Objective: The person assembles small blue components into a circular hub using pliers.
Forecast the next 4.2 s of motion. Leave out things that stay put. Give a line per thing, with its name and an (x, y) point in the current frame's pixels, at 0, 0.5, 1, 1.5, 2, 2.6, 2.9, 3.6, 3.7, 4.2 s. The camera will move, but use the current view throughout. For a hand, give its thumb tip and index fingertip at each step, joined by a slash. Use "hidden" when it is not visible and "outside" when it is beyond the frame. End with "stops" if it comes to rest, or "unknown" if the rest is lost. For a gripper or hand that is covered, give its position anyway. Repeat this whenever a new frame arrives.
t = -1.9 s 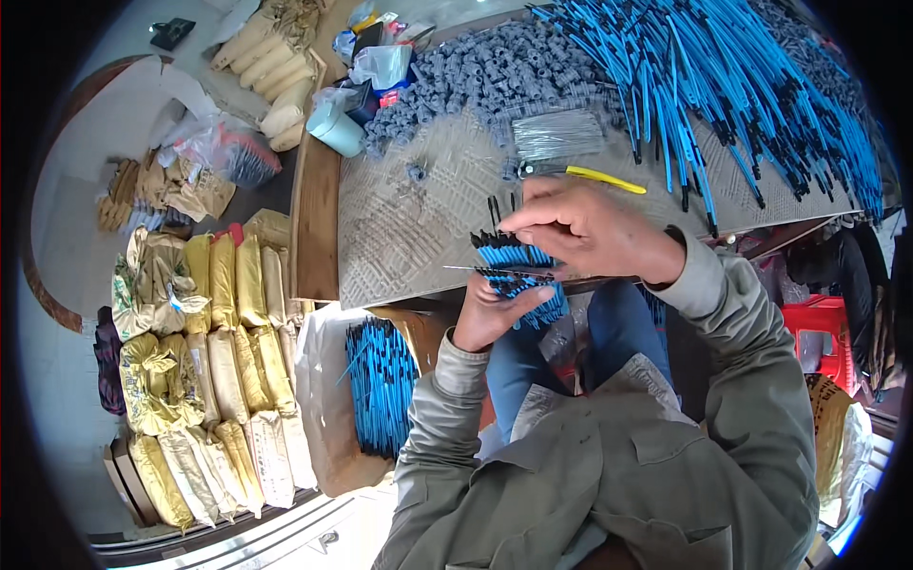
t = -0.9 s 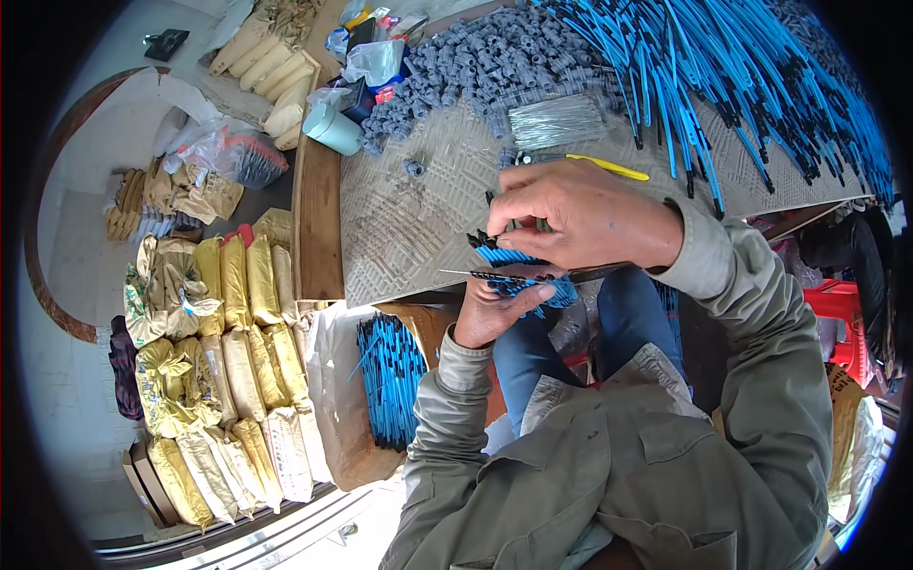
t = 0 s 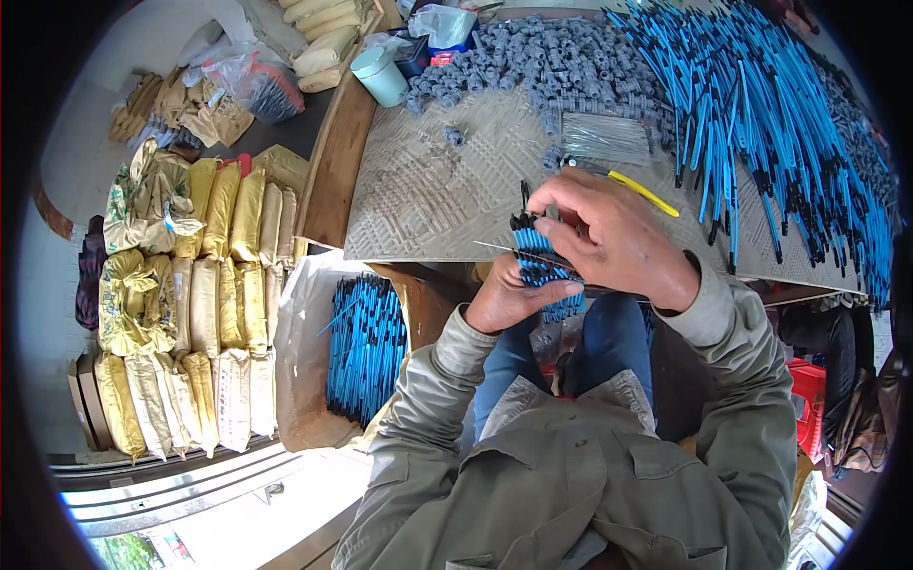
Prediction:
bundle of blue ribs with black tips: (544, 261) (538, 266) (535, 278) (546, 267) (551, 260) (553, 279) (553, 299) stops
left hand: (573, 288)/(576, 265) (568, 297)/(573, 280) (562, 307)/(566, 290) (577, 304)/(587, 285) (574, 307)/(588, 288) (558, 337)/(580, 299) (526, 347)/(554, 303) (538, 310)/(569, 246) (543, 313)/(575, 247) (517, 281)/(573, 240)
right hand: (554, 222)/(547, 208) (537, 235)/(541, 226) (524, 254)/(533, 234) (604, 260)/(621, 243) (578, 264)/(556, 220) (560, 268)/(534, 229) (551, 269)/(534, 219) (554, 204)/(538, 182) (583, 147)/(580, 144) (609, 159)/(609, 159)

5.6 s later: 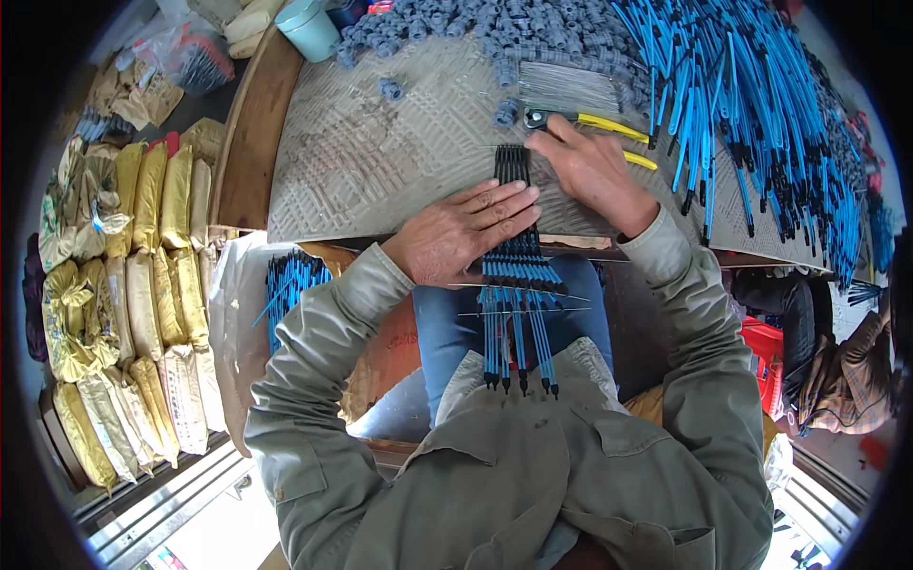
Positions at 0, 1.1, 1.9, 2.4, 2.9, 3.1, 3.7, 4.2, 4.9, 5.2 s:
bundle of blue ribs with black tips: (516, 274) (519, 283) (526, 238) (606, 318) (607, 322) (613, 320) (610, 326) (612, 330) (611, 342) (607, 352)
gray circular plastic hub: (506, 113) (506, 113) (506, 113) (506, 113) (496, 122) (484, 121) (559, 262) (580, 270) (586, 282) (582, 294)
left hand: (488, 253)/(534, 209) (528, 277)/(526, 210) (528, 249)/(524, 208) (594, 346)/(604, 327) (505, 127)/(495, 107) (489, 143)/(481, 119) (539, 249)/(556, 228) (575, 294)/(566, 243) (580, 314)/(571, 260) (584, 318)/(570, 265)
right hand: (557, 155)/(535, 146) (525, 255)/(537, 242) (512, 236)/(499, 206) (609, 305)/(588, 291) (594, 315)/(572, 300) (599, 312)/(579, 301) (598, 325)/(573, 303) (595, 330)/(574, 306) (593, 334)/(582, 323) (589, 343)/(579, 333)

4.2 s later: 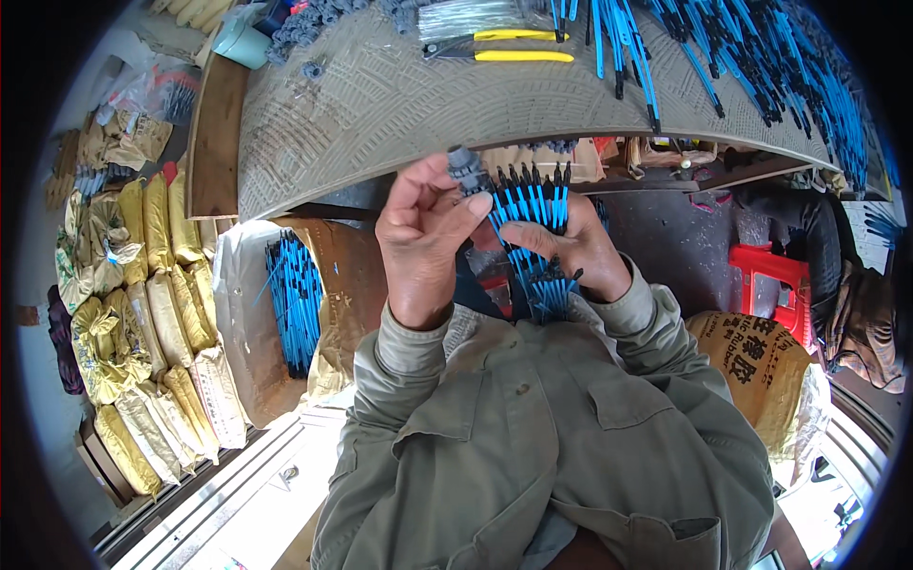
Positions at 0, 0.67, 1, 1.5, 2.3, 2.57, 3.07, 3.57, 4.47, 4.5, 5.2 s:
bundle of blue ribs with black tips: (535, 232) (534, 245) (531, 256) (519, 262) (513, 273) (523, 283) (515, 282) (522, 290) (524, 306) (524, 309) (509, 259)
gray circular plastic hub: (466, 170) (472, 180) (464, 193) (455, 205) (449, 230) (473, 246) (454, 248) (469, 261) (485, 288) (489, 287) (464, 220)
thin metal wire: hidden hidden hidden (492, 202) (516, 193) (561, 186) (510, 210) (509, 230) (536, 223) (541, 221) (513, 232)
left hand: (470, 196)/(452, 149) (483, 217)/(457, 163) (480, 218)/(453, 167) (456, 224)/(450, 184) (435, 248)/(453, 204) (459, 270)/(472, 217) (437, 270)/(455, 221) (445, 272)/(477, 234) (467, 294)/(504, 252) (471, 296)/(510, 254) (472, 243)/(463, 196)
right hand: (509, 233)/(488, 214) (508, 238)/(496, 229) (504, 247)/(493, 239) (500, 248)/(488, 215) (492, 265)/(484, 224) (505, 273)/(501, 225) (503, 266)/(506, 237) (511, 276)/(495, 237) (517, 293)/(506, 276) (520, 293)/(512, 274) (497, 250)/(519, 230)

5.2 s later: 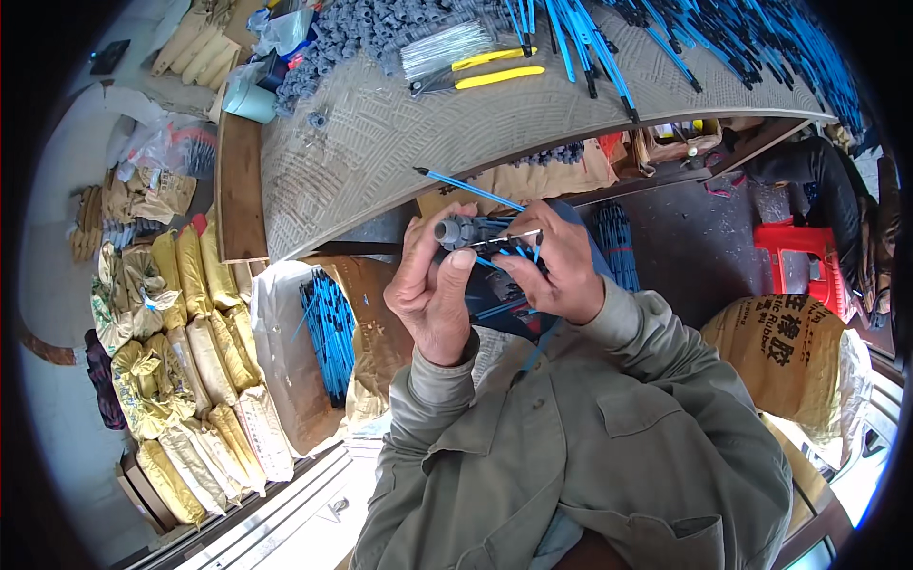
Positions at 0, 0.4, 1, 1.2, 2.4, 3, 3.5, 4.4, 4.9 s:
bundle of blue ribs with black tips: (506, 264) (517, 266) (515, 283) (519, 290) (531, 238) (528, 265) (484, 270) (513, 250) (506, 247)
gray circular plastic hub: (454, 232) (452, 228) (465, 236) (469, 242) (458, 159) (439, 199) (419, 241) (453, 231) (450, 225)
thin metal wire: (506, 238) (487, 226) (505, 229) (512, 231) (507, 156) (481, 176) (485, 185) (492, 200) (489, 201)
left hand: (468, 253)/(456, 212) (468, 249)/(455, 211) (489, 258)/(467, 217) (492, 257)/(469, 221) (488, 170)/(476, 166) (460, 207)/(454, 195) (437, 246)/(435, 225) (483, 236)/(459, 209) (477, 233)/(454, 207)
right hand: (496, 257)/(513, 236) (496, 252)/(494, 230) (499, 262)/(498, 233) (496, 272)/(493, 236) (566, 375)/(541, 333) (564, 312)/(558, 268) (487, 263)/(488, 248) (517, 202)/(524, 202) (511, 218)/(512, 208)

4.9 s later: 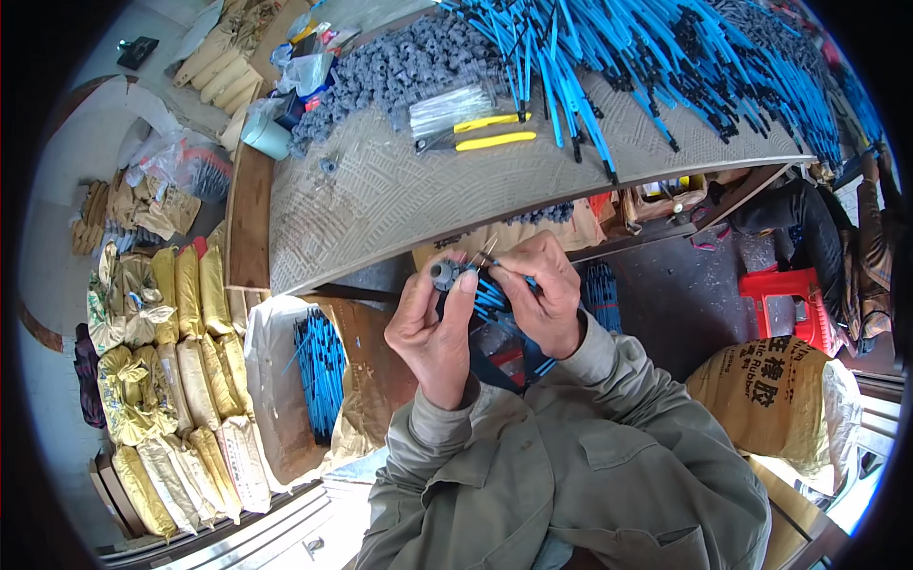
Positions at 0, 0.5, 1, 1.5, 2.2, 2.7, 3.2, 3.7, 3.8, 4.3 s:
bundle of blue ribs with black tips: (494, 296) (477, 303) (488, 309) (489, 322) (488, 336) (520, 322) (391, 378) (375, 367) (379, 353) (369, 370)
gray circular plastic hub: (445, 274) (420, 283) (424, 282) (438, 310) (436, 325) (480, 340) (331, 402) (337, 374) (340, 361) (362, 362)
yellow-handled pliers: (459, 137) (459, 137) (459, 137) (459, 137) (459, 137) (459, 137) (460, 137) (451, 149) (447, 153) (368, 266)
thin metal wire: (481, 254) (459, 266) (451, 251) (468, 293) (489, 306) (505, 316) hidden hidden hidden (375, 346)
left hand: (469, 282)/(450, 258) (436, 291)/(431, 263) (436, 294)/(436, 264) (459, 316)/(455, 279) (455, 324)/(451, 296) (518, 320)/(495, 310) (363, 375)/(339, 377) (376, 359)/(352, 350) (374, 348)/(351, 339) (387, 348)/(361, 335)
right hand: (500, 271)/(500, 261) (482, 314)/(471, 275) (488, 295)/(463, 268) (502, 326)/(483, 297) (505, 327)/(472, 308) (530, 340)/(534, 271) (481, 130)/(491, 119) (470, 155)/(491, 138) (463, 165)/(481, 148) (385, 326)/(366, 312)

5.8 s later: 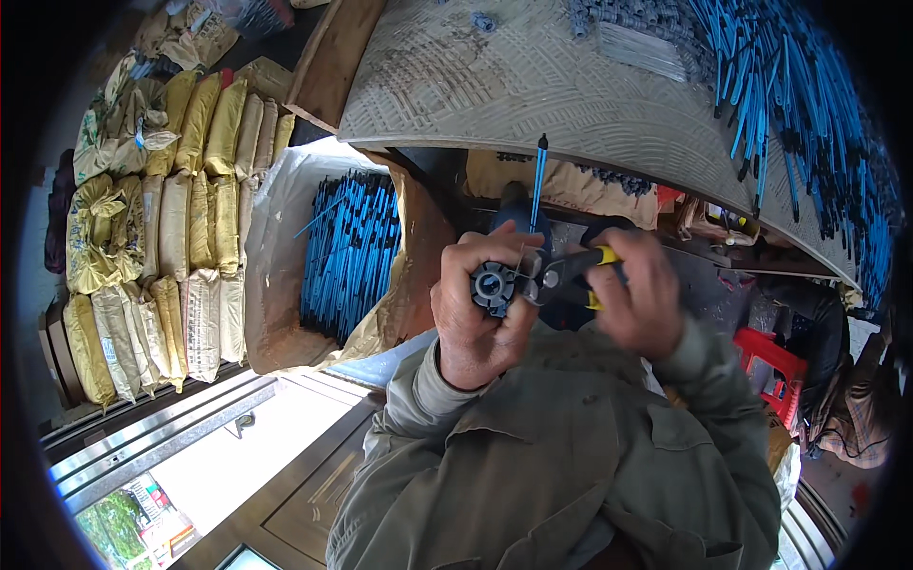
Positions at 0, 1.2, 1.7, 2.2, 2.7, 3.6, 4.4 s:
bundle of blue ribs with black tips: (531, 264) (552, 243) (559, 247) (589, 226) (568, 219) hidden (555, 300)
gray circular plastic hub: (492, 286) (509, 311) (497, 301) (504, 267) (508, 264) (518, 248) (504, 273)
yellow-handled pliers: (582, 268) (618, 310) (620, 313) (629, 292) (624, 244) (580, 311) (634, 297)
thin metal wire: hidden (540, 311) (538, 293) (535, 275) (539, 265) hidden hidden
left hand: (525, 276)/(504, 253) (564, 344)/(561, 260) (549, 368)/(563, 275) (555, 334)/(567, 248) (578, 309)/(557, 225) (528, 346)/(567, 235) (540, 337)/(545, 233)
right hand: (593, 279)/(592, 262) (664, 344)/(643, 289) (679, 340)/(624, 318) (673, 350)/(637, 283) (662, 235)/(649, 210) (644, 334)/(617, 385) (653, 326)/(652, 300)

